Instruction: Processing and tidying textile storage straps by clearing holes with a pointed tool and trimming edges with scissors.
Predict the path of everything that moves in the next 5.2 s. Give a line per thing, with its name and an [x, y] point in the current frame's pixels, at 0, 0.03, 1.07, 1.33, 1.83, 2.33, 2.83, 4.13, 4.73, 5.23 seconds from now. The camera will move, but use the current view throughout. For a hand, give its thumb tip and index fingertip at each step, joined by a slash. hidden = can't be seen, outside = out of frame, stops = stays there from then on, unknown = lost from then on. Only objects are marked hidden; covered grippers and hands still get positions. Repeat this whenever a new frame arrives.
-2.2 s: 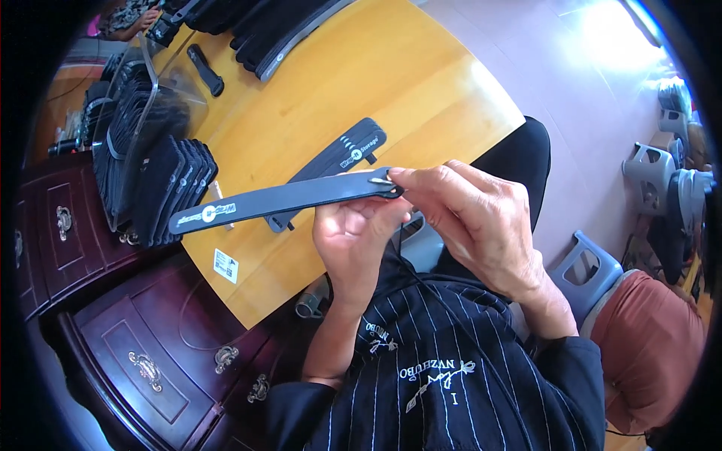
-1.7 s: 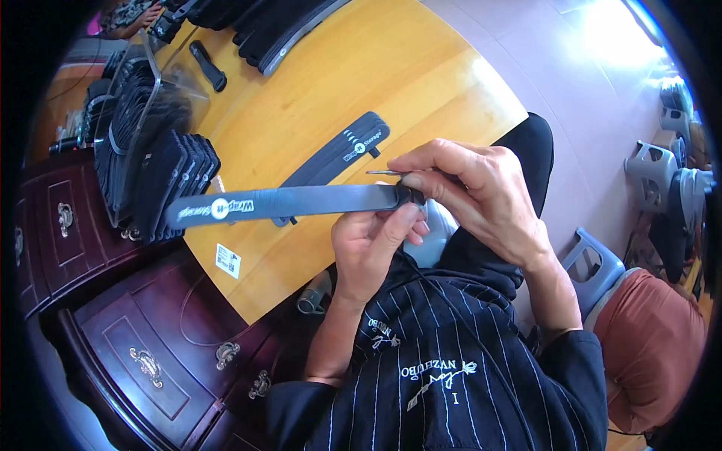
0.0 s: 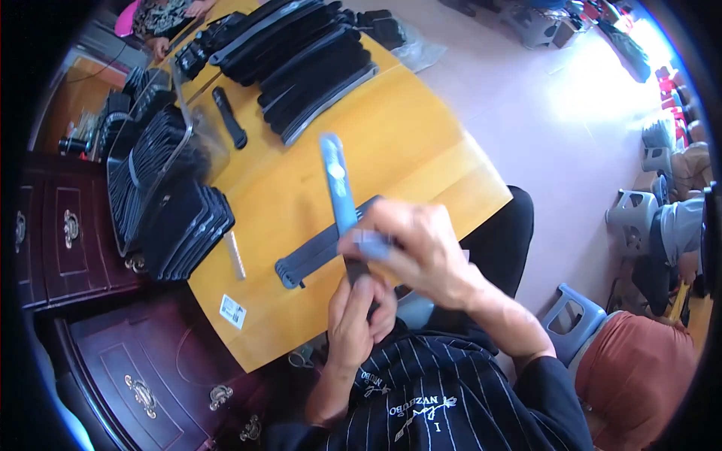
gray hook-and-loop strap stack: [344, 214] [351, 223] [259, 271] [262, 279] [266, 297] [292, 295] [298, 304] [313, 346] [339, 366] [347, 400]
gray hook-and-loop strap: [357, 262] [360, 236] [377, 106] [375, 111] [368, 116] stops
small pointed metal tool: [370, 242] [375, 208] [339, 126] [345, 132] [364, 215] [367, 286] [372, 288] [374, 314] [383, 319] [380, 340]
left hand: [358, 277]/[380, 292] [362, 286]/[381, 304] [285, 310]/[318, 281] [296, 314]/[317, 280] [310, 288]/[307, 258] [335, 282]/[321, 257] [342, 291]/[325, 265] [354, 314]/[329, 303] [362, 320]/[344, 312] [366, 340]/[358, 348]
right hand: [364, 238]/[363, 215] [366, 218]/[366, 204] [349, 132]/[355, 124] [341, 147]/[355, 126] [376, 223]/[380, 212] [377, 291]/[368, 280] [384, 294]/[373, 281] [388, 313]/[371, 318] [400, 315]/[384, 327] [391, 346]/[387, 330]

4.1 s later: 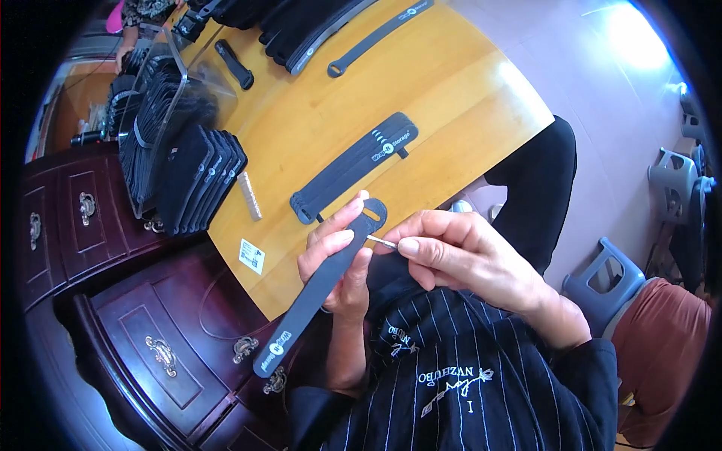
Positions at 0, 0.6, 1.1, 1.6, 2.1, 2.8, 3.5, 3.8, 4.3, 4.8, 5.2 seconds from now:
gray hook-and-loop strap stack: [319, 286] [347, 310] [357, 352] [368, 372] [447, 361] [322, 275] [327, 282] [338, 292] [401, 302] [301, 277] [302, 280]
small pointed metal tool: [391, 245] [402, 251] [397, 278] [394, 301] [397, 274] [399, 242] [390, 246] [395, 242] [393, 221] [397, 234] [410, 250]
left hand: [369, 247]/[338, 233] [376, 253]/[353, 242] [383, 278]/[368, 286] [380, 299]/[369, 315] [451, 319]/[457, 326] [361, 247]/[346, 234] [365, 255]/[347, 242] [374, 254]/[360, 243] [403, 256]/[402, 249] [370, 269]/[348, 245] [422, 262]/[406, 241]
right hand: [408, 244]/[389, 251] [423, 246]/[404, 261] [410, 285]/[406, 265] [400, 311]/[392, 302] [450, 168]/[451, 179] [411, 253]/[410, 238] [403, 255]/[388, 236] [408, 250]/[394, 237] [402, 231]/[402, 214] [423, 249]/[406, 232] [439, 270]/[422, 247]

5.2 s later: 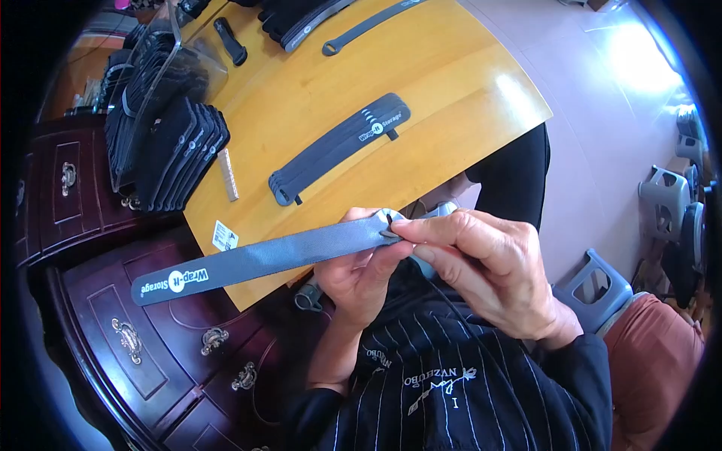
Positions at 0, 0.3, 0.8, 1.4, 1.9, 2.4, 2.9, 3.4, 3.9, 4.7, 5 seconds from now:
gray hook-and-loop strap stack: [271, 257] [287, 210] [287, 179] [407, 227] [302, 201] [287, 189] [260, 198] [265, 252] [282, 268] [319, 312] [363, 318]
gray hook-and-loop strap: hidden hidden hidden [416, 160] [512, 8] [429, 31] [407, 37] [399, 40] stops
small pointed metal tool: [397, 229] [398, 217] [482, 173] [450, 105] [407, 64] [385, 46] [385, 43] [417, 219] [390, 236] stops
left hand: [409, 246]/[392, 222] [400, 246]/[403, 243] [343, 251]/[367, 250] [417, 310]/[408, 319] [340, 305]/[344, 304] [331, 273]/[335, 272] [325, 271]/[327, 272] [339, 242]/[306, 184] [343, 234]/[341, 217] [360, 245]/[354, 232] [365, 248]/[362, 238]
right hand: [429, 255]/[411, 225] [428, 234]/[412, 206] [446, 242]/[441, 126] [416, 111]/[413, 117] [512, 6]/[520, 3] [399, 53]/[405, 45] [369, 71]/[386, 40] [421, 231]/[425, 216] [407, 242]/[403, 236] [410, 243]/[399, 227] [409, 238]/[395, 221]

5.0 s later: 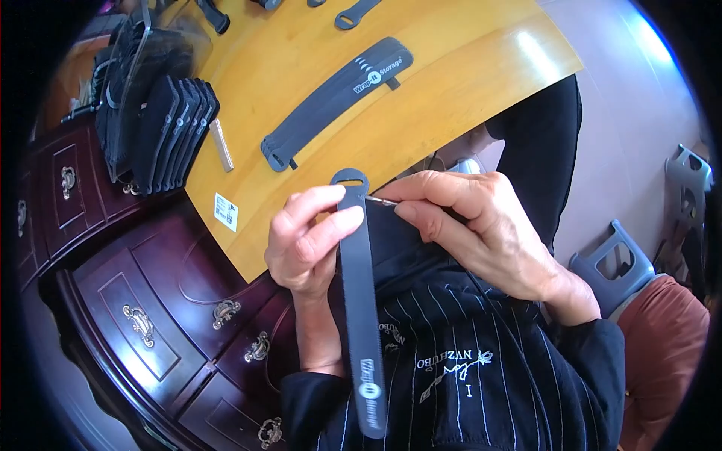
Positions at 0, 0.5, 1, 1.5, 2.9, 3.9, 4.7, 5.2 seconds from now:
gray hook-and-loop strap stack: [359, 299] [385, 287] [396, 267] [395, 287] [268, 178] [519, 236] [315, 181] [296, 203]
gray hook-and-loop strap: hidden hidden hidden hidden hidden [574, 2] outside outside
small pointed metal tool: [389, 203] [385, 209] [379, 188] [381, 175] [384, 147] hidden [432, 11] [425, 21]
left hand: [362, 217]/[355, 208] [353, 222]/[366, 220] [351, 211]/[365, 205] [368, 213]/[373, 205] [382, 196]/[399, 214] [477, 352]/[448, 343] [377, 280]/[378, 274] [346, 276]/[373, 260]
right hand: [410, 207]/[393, 186] [404, 224]/[387, 222] [392, 196]/[380, 184] [394, 183]/[381, 163] [419, 164]/[402, 134] outside [442, 27]/[453, 11] [418, 42]/[427, 13]

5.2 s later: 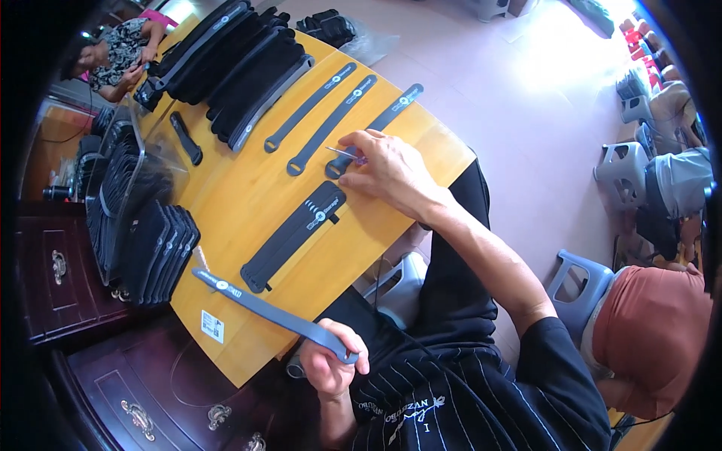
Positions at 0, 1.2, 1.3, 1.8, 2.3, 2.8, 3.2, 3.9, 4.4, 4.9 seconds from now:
gray hook-and-loop strap stack: [276, 316] [283, 343] [283, 343] [291, 365] [328, 375] [344, 370] [340, 351] [262, 377] [219, 297] [225, 328]
small pointed metal tool: [349, 156] [352, 301] [352, 301] [351, 302] [350, 305] [339, 308] [327, 296] [308, 290] [316, 280] [320, 295]
left hand: [322, 362]/[340, 349] [335, 298]/[331, 289] [335, 298]/[331, 289] [331, 301]/[328, 290] [333, 311]/[331, 305] [326, 320]/[329, 314] [311, 320]/[315, 314] [308, 314]/[299, 309] [321, 293]/[308, 283] [319, 302]/[323, 310]
right hand: [345, 176]/[349, 147] [369, 307]/[357, 292] [368, 307]/[357, 292] [367, 305]/[359, 296] [365, 311]/[357, 303] [358, 315]/[343, 300] [344, 308]/[327, 290] [326, 296]/[302, 280] [337, 293]/[326, 274] [349, 300]/[325, 280]

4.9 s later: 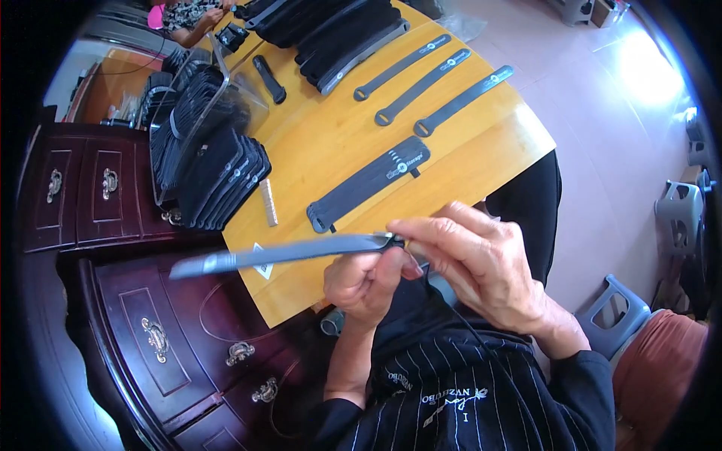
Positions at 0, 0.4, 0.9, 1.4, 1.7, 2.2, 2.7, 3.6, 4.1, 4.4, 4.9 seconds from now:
gray hook-and-loop strap stack: [288, 251] [292, 228] [309, 225] [549, 296] [466, 279] [447, 296] [468, 294] [472, 292] [430, 293] [407, 260] [383, 225]
gray hook-and-loop strap: hidden hidden hidden [657, 109] [651, 118] [505, 125] [505, 123] [493, 125] stops
small pointed metal tool: [397, 237] [386, 237] [419, 242] [448, 183] [458, 162] [468, 140] [481, 137] [488, 222] [487, 272] [491, 222] [479, 171]
left hand: [392, 245]/[392, 257] [352, 253]/[366, 275] [370, 279]/[380, 302] [475, 359]/[440, 345] [461, 346]/[444, 344] [432, 346]/[416, 346] [440, 333]/[438, 320] [448, 329]/[447, 318] [385, 307]/[381, 293] [361, 280]/[362, 270] [330, 258]/[332, 245]
right hand: [424, 248]/[406, 222] [405, 252]/[384, 216] [383, 275]/[377, 256] unknown

